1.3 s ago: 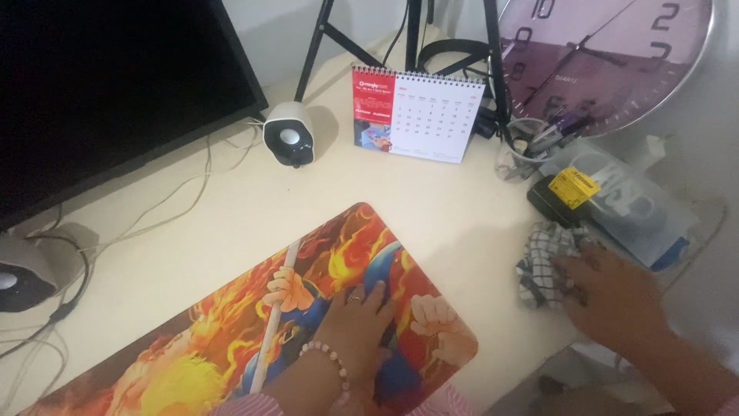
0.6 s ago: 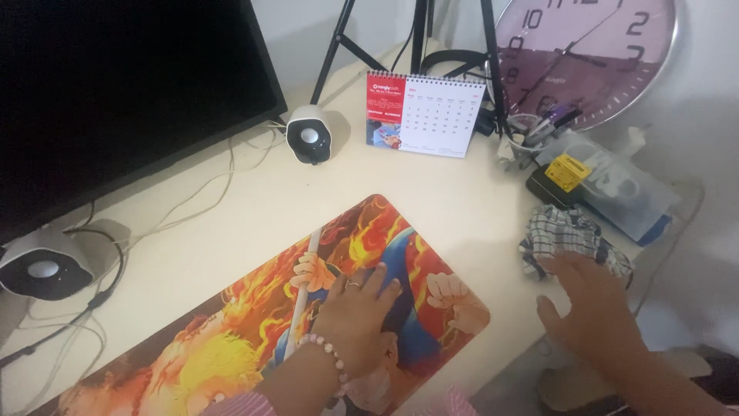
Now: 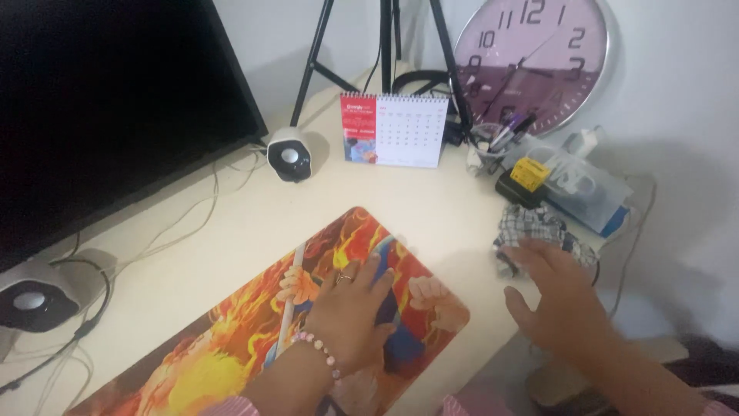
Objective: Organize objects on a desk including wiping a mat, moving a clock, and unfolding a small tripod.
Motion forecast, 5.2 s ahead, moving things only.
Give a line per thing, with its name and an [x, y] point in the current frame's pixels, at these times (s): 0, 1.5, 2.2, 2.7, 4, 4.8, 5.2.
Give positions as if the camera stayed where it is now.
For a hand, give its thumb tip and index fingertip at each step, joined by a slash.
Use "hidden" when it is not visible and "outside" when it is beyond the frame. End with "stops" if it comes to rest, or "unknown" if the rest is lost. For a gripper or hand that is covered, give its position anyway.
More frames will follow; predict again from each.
round pink wall clock: [527, 66] [540, 42] [534, 50] [537, 51] [544, 53] stops
left hand: [391, 331]/[392, 268] [509, 142]/[505, 98] [520, 123]/[521, 76] [516, 130]/[514, 85] [512, 134]/[512, 90] [510, 135]/[509, 93] [508, 139]/[505, 95]
right hand: [512, 294]/[509, 249] [578, 92]/[607, 86] [567, 96]/[577, 94] [567, 96]/[571, 95] [579, 98]/[600, 91] [578, 96]/[585, 94] [569, 97]/[567, 96]

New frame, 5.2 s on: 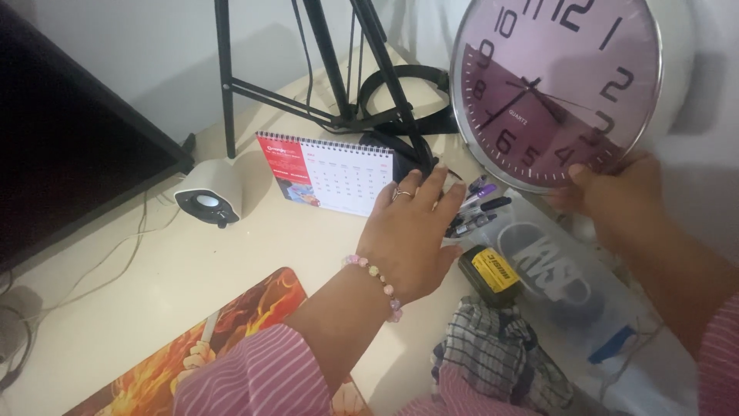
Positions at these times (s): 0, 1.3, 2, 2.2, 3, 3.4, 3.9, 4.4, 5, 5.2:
round pink wall clock: [554, 79] [556, 82] [551, 79] [424, 148] stops
left hand: [455, 254]/[458, 185] [453, 261]/[459, 190] [454, 269]/[461, 195] [453, 276]/[460, 199] [412, 316]/[413, 236] [363, 383]/[359, 300] outside outside [243, 394]/[224, 324] [253, 365]/[234, 296]
right hand: [575, 167]/[574, 158] [585, 170]/[598, 163] [601, 178]/[686, 145] [604, 181]/[690, 146] [529, 248]/[600, 209] [485, 304]/[545, 260] [396, 405]/[450, 347] [347, 414]/[387, 362] [393, 259]/[399, 230] [387, 233]/[393, 204]

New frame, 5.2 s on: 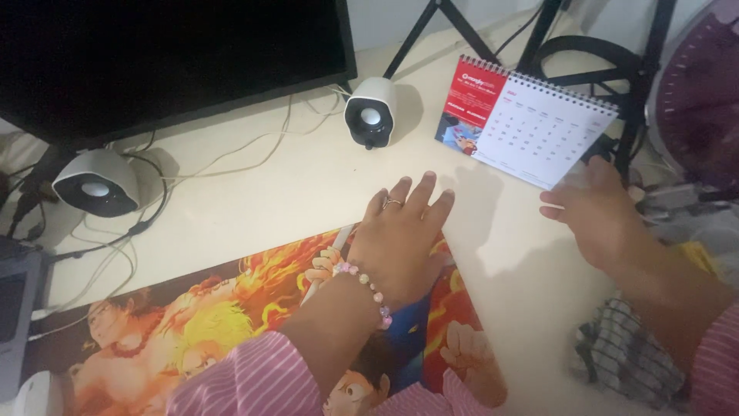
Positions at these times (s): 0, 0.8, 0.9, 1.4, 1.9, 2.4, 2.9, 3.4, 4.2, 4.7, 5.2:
red and white desk calendar: [522, 124] [506, 121] [509, 121] [476, 157] [400, 236] [353, 255] [313, 251] [318, 265] [323, 255] stops
left hand: [443, 261]/[446, 191] [445, 239]/[441, 180] [442, 240]/[439, 179] [386, 237]/[355, 178] [310, 269]/[310, 248] [276, 278]/[283, 257] [252, 285]/[256, 267] [255, 305]/[258, 278] [254, 298]/[259, 281] [261, 299]/[272, 270] [255, 299]/[261, 258]
right hand: [566, 189]/[574, 164] [553, 155]/[543, 144] [557, 153]/[549, 141] [554, 171]/[542, 175] [486, 226]/[477, 238] [445, 254]/[429, 246] [413, 290]/[412, 256] [399, 291]/[401, 268] [410, 284]/[412, 256] [416, 288]/[419, 250] [418, 291]/[419, 253]

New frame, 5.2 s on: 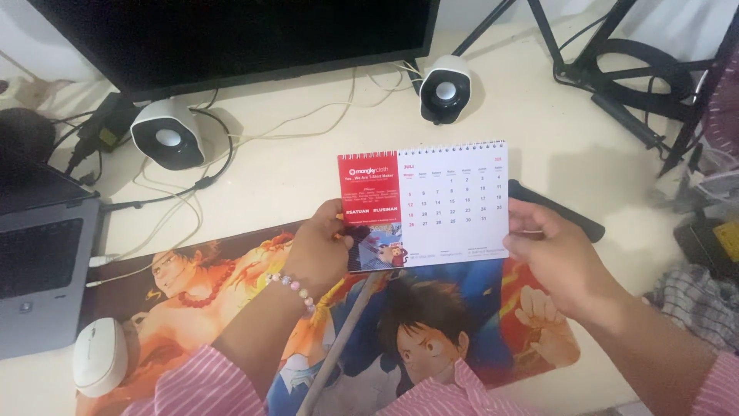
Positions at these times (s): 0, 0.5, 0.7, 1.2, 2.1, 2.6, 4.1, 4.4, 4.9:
red and white desk calendar: [424, 206] [428, 207] [433, 205] [438, 203] [437, 197] [440, 211] [427, 212] stops
left hand: [348, 242]/[354, 205] [353, 240]/[362, 204] [355, 237]/[367, 201] [359, 233]/[373, 196] [357, 224]/[373, 191] [351, 242]/[370, 212] [383, 280]/[361, 278] [470, 284]/[454, 267] [532, 290]/[507, 236]
right hand: [507, 242]/[502, 211] [513, 242]/[509, 212] [516, 245]/[509, 215] [526, 249]/[514, 215] [529, 248]/[515, 216] [517, 247]/[513, 224] [551, 233]/[553, 211] [541, 232]/[549, 223] [524, 215]/[509, 217]

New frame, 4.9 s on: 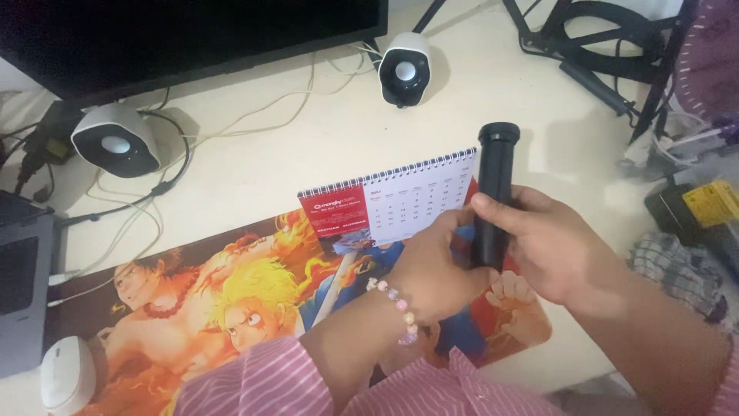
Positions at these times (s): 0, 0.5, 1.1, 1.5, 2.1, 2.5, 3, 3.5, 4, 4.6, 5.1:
small black folding tripod: [493, 196] [439, 214] [441, 216] [466, 210] [458, 225] [433, 240] [421, 309] [466, 258] [456, 262] [461, 289] [456, 299]
left hand: [492, 275]/[470, 220] [457, 258]/[455, 231] [459, 262]/[461, 229] [453, 277]/[444, 235] [392, 289]/[394, 243] [410, 268]/[410, 239] [442, 245]/[445, 235] [432, 237]/[413, 222] [485, 285]/[470, 276] [476, 306]/[479, 285] [450, 304]/[459, 281]
right hand: [483, 198]/[471, 200] [468, 232]/[457, 207] [477, 240]/[488, 177] [500, 249]/[511, 196] [506, 253]/[517, 221] [492, 266]/[490, 238] [477, 314]/[473, 267] [487, 290]/[494, 258] [476, 300]/[466, 272] [493, 293]/[491, 253] [488, 299]/[490, 264]

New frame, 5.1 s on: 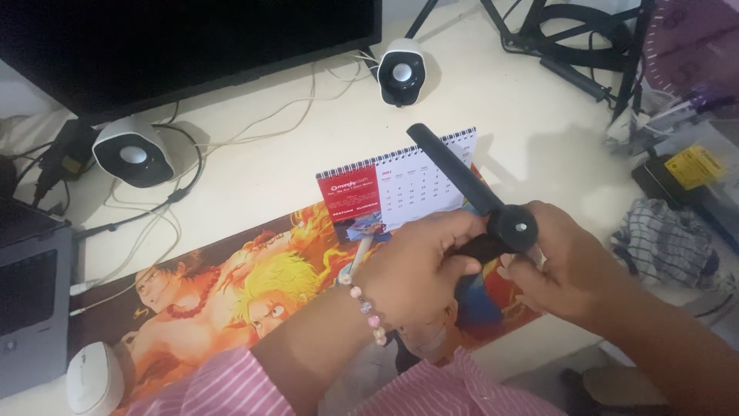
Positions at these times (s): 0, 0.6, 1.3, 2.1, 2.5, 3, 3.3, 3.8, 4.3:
small black folding tripod: [502, 228] [486, 221] [543, 168] [533, 191] [526, 192] [516, 208] [494, 234] [482, 246] [483, 228]
left hand: [476, 268]/[482, 247] [450, 244]/[470, 221] [405, 222]/[410, 203] [498, 237]/[498, 198] [495, 233]/[509, 210] [477, 244]/[486, 205] [431, 267]/[448, 245] [419, 267]/[437, 248] [428, 258]/[440, 234]
right hand: [508, 265]/[505, 234] [494, 254]/[509, 193] [551, 189]/[552, 149] [530, 217]/[525, 166] [559, 209]/[533, 167] [525, 244]/[521, 188] [506, 267]/[500, 218] [488, 276]/[485, 220] [497, 254]/[485, 207]

